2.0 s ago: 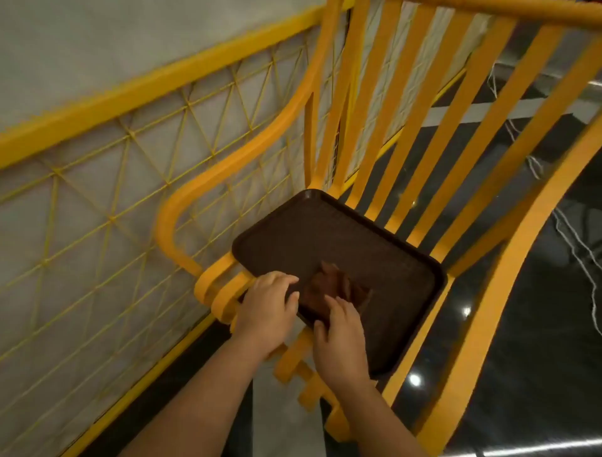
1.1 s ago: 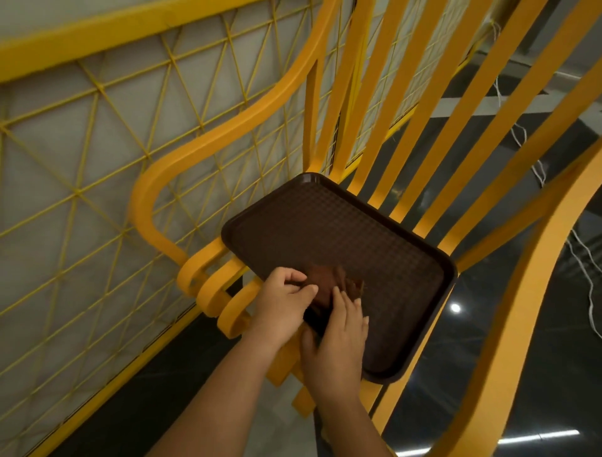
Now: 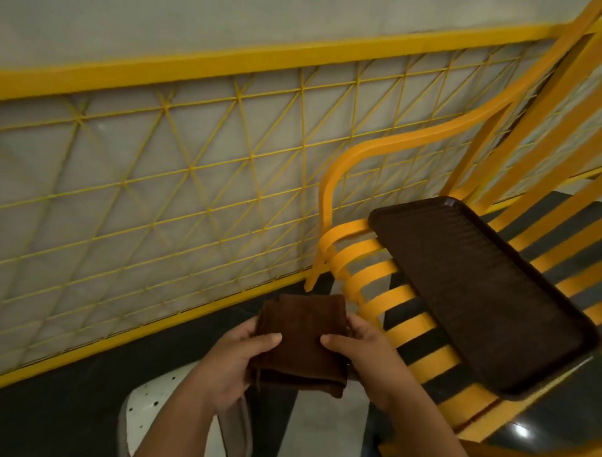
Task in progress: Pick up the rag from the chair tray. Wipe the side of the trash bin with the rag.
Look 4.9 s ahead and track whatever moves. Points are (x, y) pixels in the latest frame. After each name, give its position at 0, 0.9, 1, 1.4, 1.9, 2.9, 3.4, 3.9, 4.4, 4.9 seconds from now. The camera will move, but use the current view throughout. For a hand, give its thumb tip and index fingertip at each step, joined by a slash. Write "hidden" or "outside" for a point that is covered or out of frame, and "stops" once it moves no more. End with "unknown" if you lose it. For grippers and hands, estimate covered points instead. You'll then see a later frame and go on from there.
brown rag: (301, 344) outside outside outside outside outside outside outside (225, 429) (229, 429)
left hand: (283, 336)/(288, 319) outside outside outside outside outside outside outside outside outside
right hand: (319, 336)/(318, 313) (286, 456)/(271, 416) outside outside outside/(292, 436) (236, 450)/(228, 445) outside outside/(235, 456) (225, 424)/(221, 409) (225, 426)/(222, 414)

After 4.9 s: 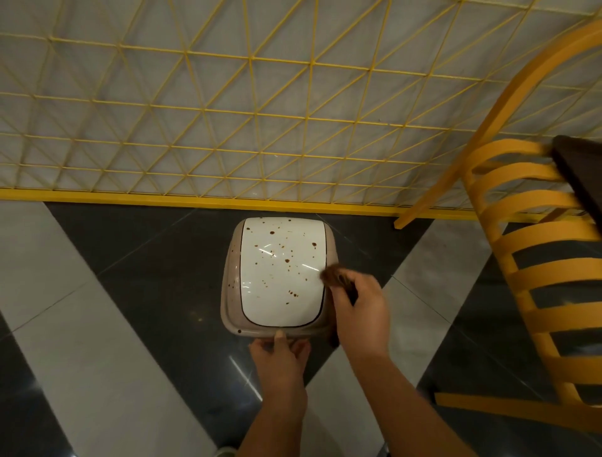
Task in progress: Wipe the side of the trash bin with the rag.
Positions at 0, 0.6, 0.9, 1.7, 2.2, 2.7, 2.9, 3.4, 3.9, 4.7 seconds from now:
brown rag: (338, 287) (331, 346) (329, 361) (328, 363) (322, 368) (321, 367) (314, 368) (311, 376) (331, 370) (325, 348)
left hand: (284, 327)/(273, 321) (287, 327)/(274, 319) (277, 330)/(270, 325) (287, 331)/(282, 325) (280, 326)/(273, 319) (284, 335)/(277, 328) (285, 334)/(280, 330) (287, 334)/(283, 329) (278, 338)/(273, 332) (282, 337)/(275, 331)
right hand: (334, 284)/(333, 272) (335, 323)/(332, 317) (330, 338)/(324, 333) (327, 331)/(320, 329) (323, 336)/(320, 332) (321, 327)/(321, 323) (322, 324)/(320, 323) (315, 337)/(314, 329) (349, 323)/(347, 328) (328, 307)/(332, 309)

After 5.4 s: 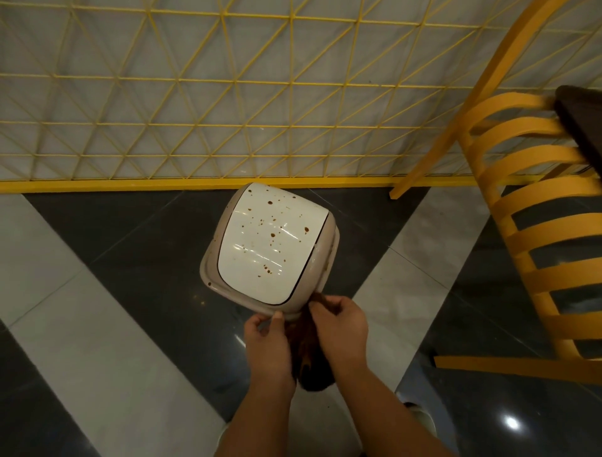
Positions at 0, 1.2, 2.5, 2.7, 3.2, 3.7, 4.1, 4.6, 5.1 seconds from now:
brown rag: (309, 346) (328, 272) (297, 353) (328, 309) (322, 320) (319, 319) (334, 332) (300, 348) (298, 353)
left hand: (282, 309)/(274, 304) (283, 311)/(275, 303) (259, 318)/(254, 312) (263, 317)/(258, 312) (265, 319)/(262, 313) (266, 318)/(262, 312) (251, 327)/(247, 329) (259, 328)/(256, 324) (256, 326)/(253, 323)
right hand: (315, 299)/(317, 298) (329, 234)/(332, 222) (301, 304)/(306, 302) (335, 273)/(340, 275) (325, 285)/(330, 285) (320, 279)/(324, 279) (333, 290)/(339, 287) (309, 300)/(311, 301) (302, 306)/(305, 307)

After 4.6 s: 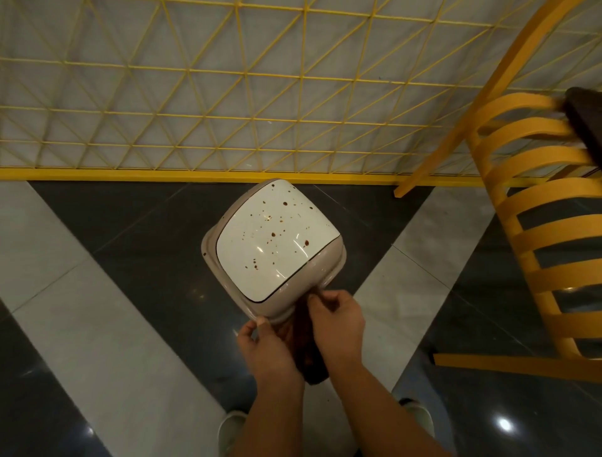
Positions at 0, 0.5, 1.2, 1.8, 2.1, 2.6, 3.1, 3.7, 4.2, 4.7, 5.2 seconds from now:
brown rag: (304, 339) (303, 344) (341, 286) (320, 297) (328, 280) (342, 331) (304, 346) (332, 325) (337, 333) (327, 335) (324, 341)
beige trash bin with white swing lid: (274, 249) (275, 249) (276, 248) (276, 247) (275, 248) (285, 255) (284, 253) (282, 252) (271, 254) (275, 258) (277, 258)
left hand: (264, 319)/(261, 315) (261, 316)/(258, 314) (263, 316)/(258, 312) (265, 315)/(263, 309) (268, 317)/(264, 311) (256, 325)/(257, 323) (277, 318)/(268, 317) (283, 314)/(274, 308) (288, 313)/(278, 305) (283, 315)/(262, 309) (286, 315)/(270, 305)
right hand: (314, 293)/(316, 294) (307, 298)/(310, 300) (355, 255)/(362, 250) (318, 266)/(319, 251) (331, 243)/(332, 230) (356, 297)/(363, 293) (316, 304)/(317, 303) (337, 285)/(339, 288) (349, 294)/(348, 294) (337, 293)/(337, 286) (337, 300)/(335, 293)

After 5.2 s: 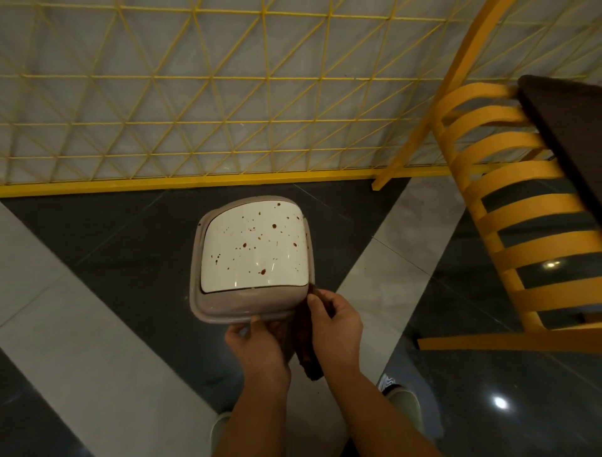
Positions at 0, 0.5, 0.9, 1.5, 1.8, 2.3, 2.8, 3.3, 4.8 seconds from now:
brown rag: (303, 335) (310, 347) (307, 315) (295, 342) (307, 315) (303, 314) (293, 328) (294, 326) (302, 305)
left hand: (266, 312)/(249, 304) (279, 319)/(273, 310) (267, 314)/(252, 306) (258, 312)/(246, 306) (262, 313)/(250, 306) (267, 314)/(257, 306) (262, 311)/(252, 303) (261, 311)/(251, 305) (251, 317)/(239, 307)
right hand: (314, 294)/(312, 287) (318, 307)/(318, 302) (311, 276)/(312, 276) (302, 299)/(301, 297) (309, 278)/(309, 276) (310, 277)/(309, 274) (306, 281)/(305, 274) (310, 281)/(308, 275) (311, 270)/(310, 271)

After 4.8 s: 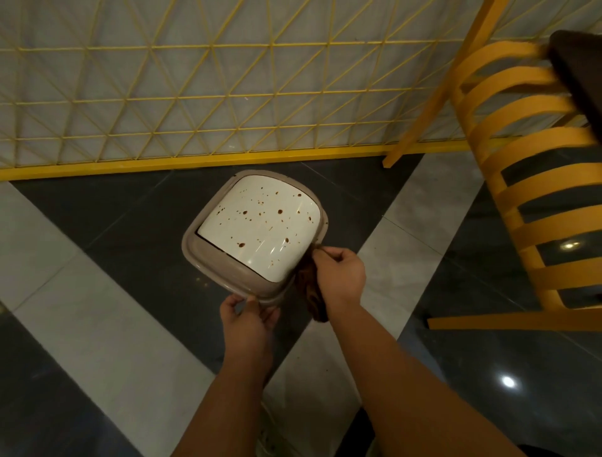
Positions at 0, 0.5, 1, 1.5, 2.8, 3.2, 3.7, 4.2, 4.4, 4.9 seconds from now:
brown rag: (309, 285) (306, 294) (303, 309) (296, 328) (339, 303) (329, 284) (323, 292) (320, 294) (317, 299) (343, 313)
beige trash bin with white swing lid: (256, 236) (265, 234) (268, 235) (270, 236) (260, 240) (260, 240) (262, 240) (262, 239) (261, 240) (262, 247)
left hand: (258, 296)/(246, 286) (259, 297)/(252, 284) (259, 296)/(252, 284) (257, 295)/(246, 284) (249, 304)/(233, 301) (277, 290)/(260, 281) (282, 288)/(259, 279) (283, 287)/(258, 280) (285, 286)/(262, 282) (279, 297)/(272, 285)
right hand: (318, 249)/(318, 250) (320, 257)/(319, 251) (315, 269)/(315, 262) (300, 289)/(298, 283) (351, 272)/(353, 272) (344, 248)/(349, 245) (336, 258)/(335, 256) (331, 260)/(331, 258) (326, 262)/(326, 260) (351, 277)/(357, 274)

